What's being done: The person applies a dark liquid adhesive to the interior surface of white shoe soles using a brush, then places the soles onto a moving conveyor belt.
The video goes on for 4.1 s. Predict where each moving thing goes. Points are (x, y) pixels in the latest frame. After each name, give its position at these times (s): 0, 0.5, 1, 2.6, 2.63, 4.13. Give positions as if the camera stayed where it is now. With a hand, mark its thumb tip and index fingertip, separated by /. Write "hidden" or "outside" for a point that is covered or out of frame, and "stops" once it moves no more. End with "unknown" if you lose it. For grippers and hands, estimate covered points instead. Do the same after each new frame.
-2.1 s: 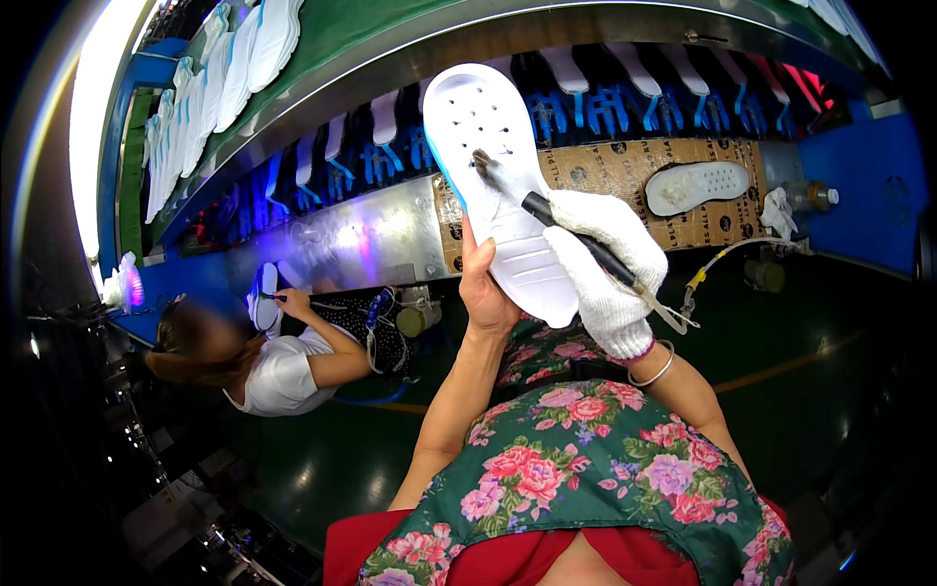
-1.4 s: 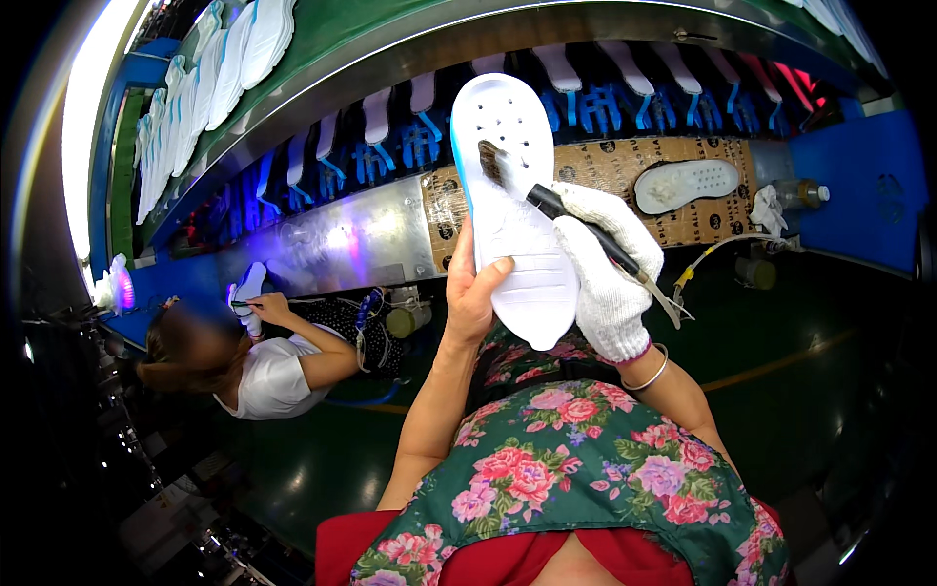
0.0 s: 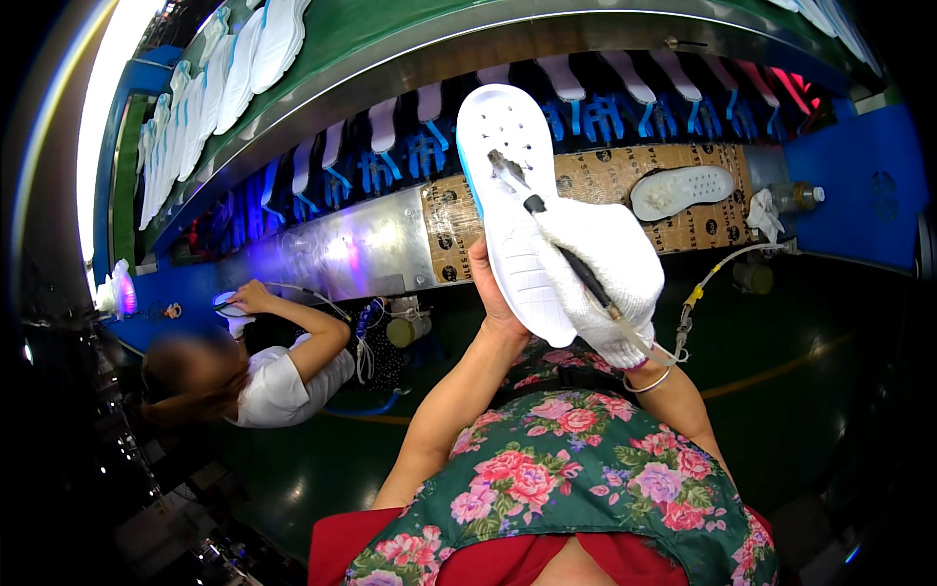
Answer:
black-handled glue brush with tube: (559, 240) (571, 242) (545, 277) (511, 294) (508, 304) (610, 232)
white shoe sole with blue trim: (517, 215) (516, 204) (503, 191) (522, 173) (523, 174) outside
left hand: (463, 233)/(527, 196) (465, 219)/(532, 175) (450, 210)/(530, 167) (438, 153)/(539, 152) (437, 154)/(539, 153) outside
right hand: (554, 266)/(553, 221) (556, 252)/(561, 221) (532, 282)/(522, 264) (542, 328)/(519, 322) (540, 337)/(518, 329) (611, 237)/(611, 216)

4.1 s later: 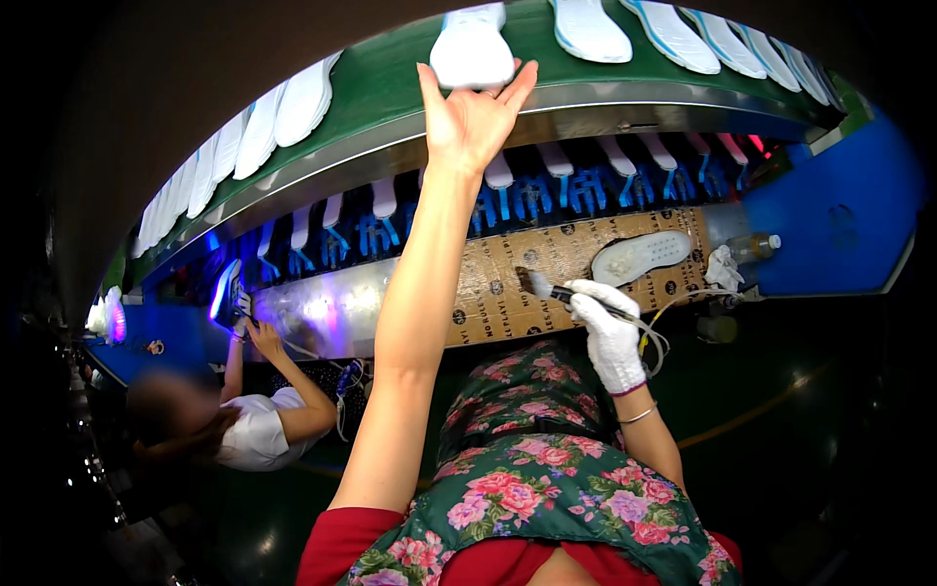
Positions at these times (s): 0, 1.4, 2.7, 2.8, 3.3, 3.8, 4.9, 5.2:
black-handled glue brush with tube: (577, 299) (454, 331) (430, 338) (425, 354) (422, 355) (404, 374) (414, 365) (422, 362)
white shoe sole with blue trim: (471, 48) (590, 45) stops
white shoe sole with blue trim: (305, 100) (448, 376) (421, 320) (409, 320) (365, 304) (333, 293) (417, 278) (429, 300)
left hand: (409, 78)/(485, 52) (401, 306)/(410, 295) (372, 327)/(435, 288) (367, 328)/(424, 289) (326, 317)/(409, 281) (297, 307)/(371, 275) (386, 242)/(438, 250) (436, 260)/(456, 277)
right hand: (578, 303)/(578, 285) (469, 337)/(461, 318) (436, 343)/(416, 330) (429, 357)/(413, 341) (425, 369)/(399, 356) (408, 393)/(383, 383) (414, 380)/(396, 370) (415, 379)/(401, 367)

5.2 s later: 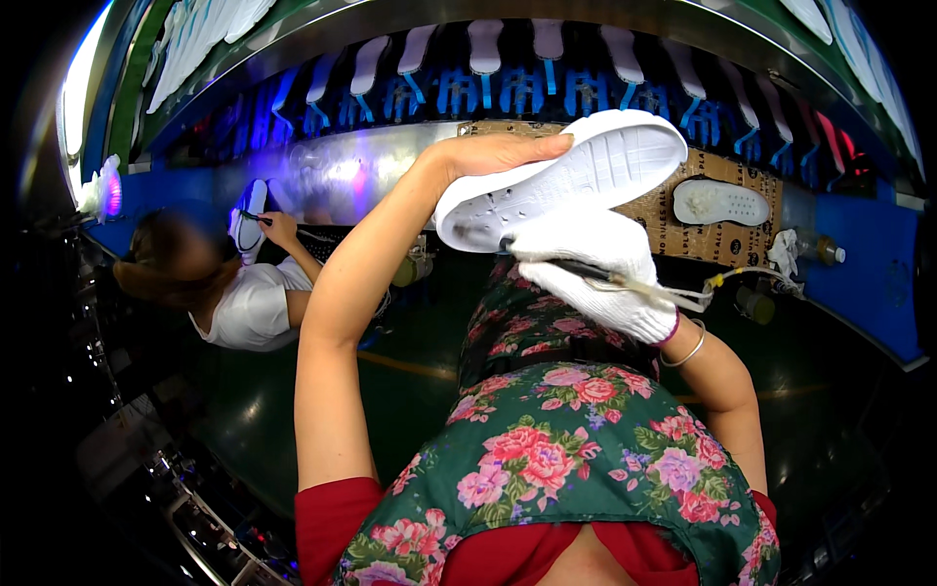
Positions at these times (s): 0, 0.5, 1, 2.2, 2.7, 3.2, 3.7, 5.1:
black-handled glue brush with tube: (549, 259) (561, 227) (598, 186) (578, 202) (566, 219) (549, 235) (582, 220) (544, 250)
white shoe sole with blue trim: (564, 183) (542, 175) (546, 182) (555, 169) (550, 162) (536, 152) (500, 136) (533, 105)
left hand: (577, 139)/(569, 162) (563, 121)/(572, 147) (542, 184)/(566, 176) (503, 195)/(579, 169) (500, 184)/(592, 159) (469, 168)/(575, 138) (442, 150)/(546, 122) (414, 98)/(566, 118)
right hand: (530, 277)/(522, 261) (574, 248)/(566, 224) (593, 195)/(588, 173) (568, 219)/(566, 181) (552, 240)/(584, 174) (548, 222)/(553, 193) (557, 236)/(558, 208) (545, 274)/(534, 251)

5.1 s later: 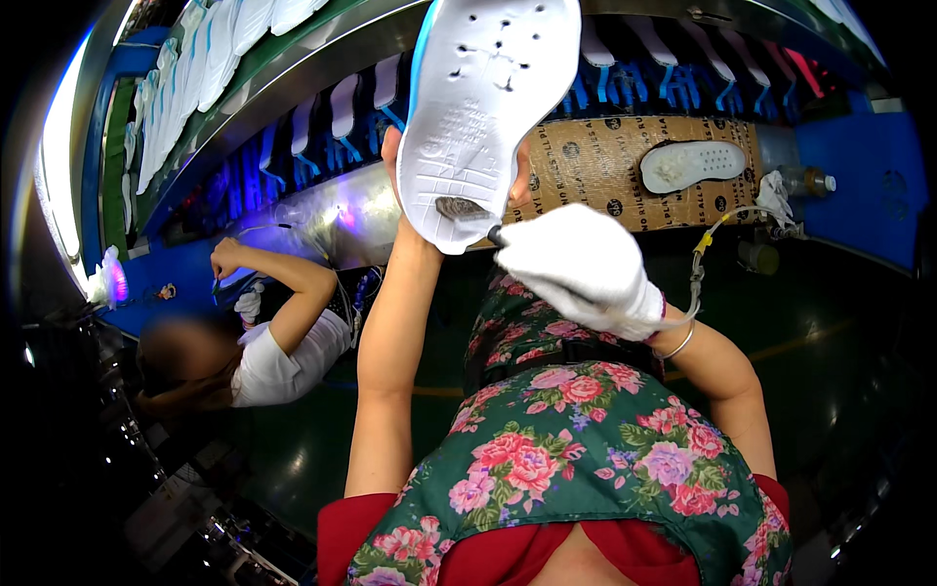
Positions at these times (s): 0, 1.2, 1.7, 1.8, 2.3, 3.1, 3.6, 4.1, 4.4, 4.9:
black-handled glue brush with tube: (520, 252) (578, 123) (640, 202) (629, 203) (586, 211) (454, 238) (464, 222) (430, 246) (428, 249) (430, 266)
white shoe sole with blue trim: (471, 117) (491, 161) (429, 31) outside outside stops
white shoe sole with blue trim: (297, 13) (297, 13) (297, 13) (297, 13) outside (459, 285) (446, 238) (441, 230) (424, 223) (376, 216)
left hand: (368, 138)/(512, 120) (418, 159)/(514, 144) (292, 109)/outside outside (297, 31)/(280, 24) (393, 212)/(418, 195) (388, 233)/(467, 185) (389, 228)/(465, 175) (367, 224)/(437, 171) (325, 228)/(416, 171)
right hand: (528, 275)/(508, 256) (564, 153)/(560, 127) (642, 215)/(638, 189) (624, 209)/(624, 185) (585, 213)/(585, 195) (460, 254)/(449, 222) (457, 237)/(443, 208) (441, 253)/(417, 234) (435, 256)/(404, 236) (431, 285)/(400, 268)

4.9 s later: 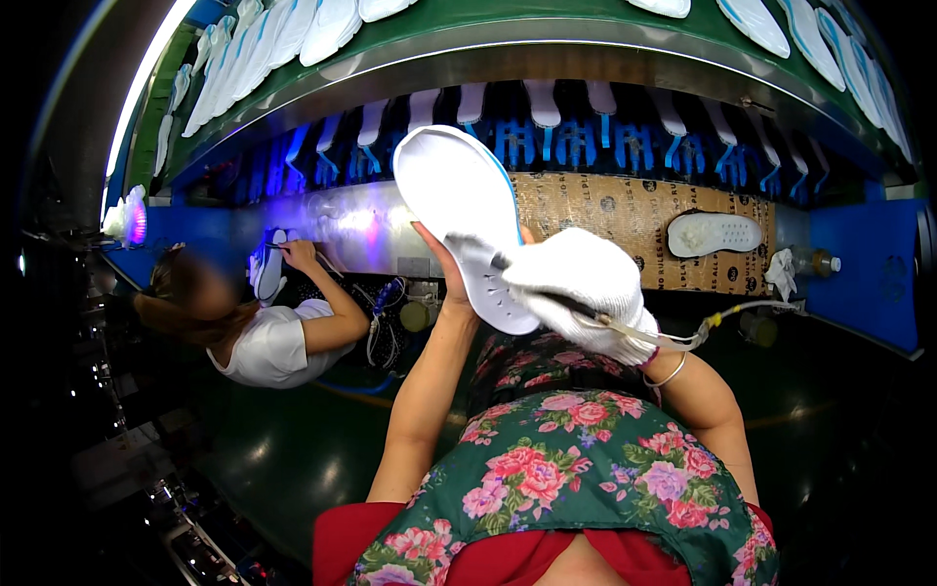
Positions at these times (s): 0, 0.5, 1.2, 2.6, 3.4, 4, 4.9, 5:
black-handled glue brush with tube: (531, 286) (499, 313) (500, 332) (581, 221) (570, 282) (538, 251) (556, 236) (522, 261)
white shoe sole with blue trim: (468, 230) (432, 213) (440, 193) (521, 219) (500, 226) (531, 224) (484, 182) (481, 179)
left hand: (403, 228)/(504, 197) (364, 223)/(470, 197) (371, 180)/(475, 157) (510, 211)/(554, 203) (448, 247)/(526, 201) (493, 249)/(553, 217) (435, 204)/(522, 166) (433, 201)/(528, 168)
right hand: (524, 303)/(508, 282) (502, 330)/(483, 318) (498, 341)/(484, 328) (577, 230)/(574, 208) (551, 291)/(553, 264) (543, 264)/(537, 229) (531, 251)/(528, 228) (517, 264)/(510, 244)

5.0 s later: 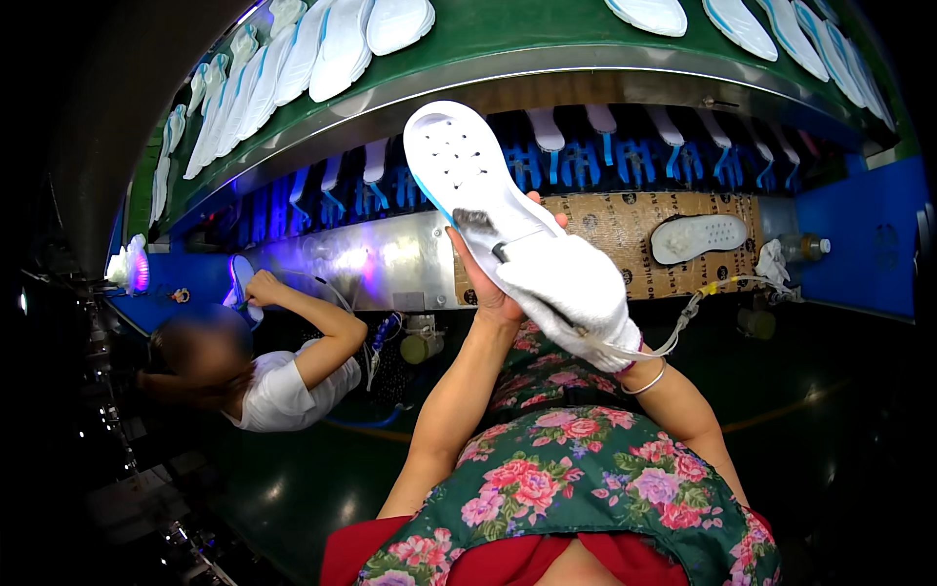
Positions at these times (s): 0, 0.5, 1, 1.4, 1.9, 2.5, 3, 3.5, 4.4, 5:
black-handled glue brush with tube: (530, 283) (538, 291) (511, 327) (514, 349) (510, 340) (492, 349) (552, 221) (634, 275) (587, 285) (560, 266)
white shoe sole with blue trim: (483, 209) (458, 210) (454, 202) (452, 201) (504, 212) (481, 205) (486, 247) (456, 188) outside outside
left hand: (439, 234)/(525, 195) (406, 232)/(495, 185) (405, 229)/(495, 190) (386, 227)/(482, 185) (402, 210)/(512, 194) (395, 203)/(503, 190) (439, 241)/(518, 231) (376, 263)/(497, 171) (467, 63)/(462, 40) (421, 62)/(419, 35)
right hand: (525, 286)/(517, 267) (524, 300)/(517, 273) (510, 338)/(499, 327) (510, 356)/(499, 340) (513, 356)/(502, 340) (497, 353)/(486, 336) (549, 233)/(539, 213) (633, 290)/(632, 265) (580, 287)/(579, 276) (561, 269)/(556, 255)

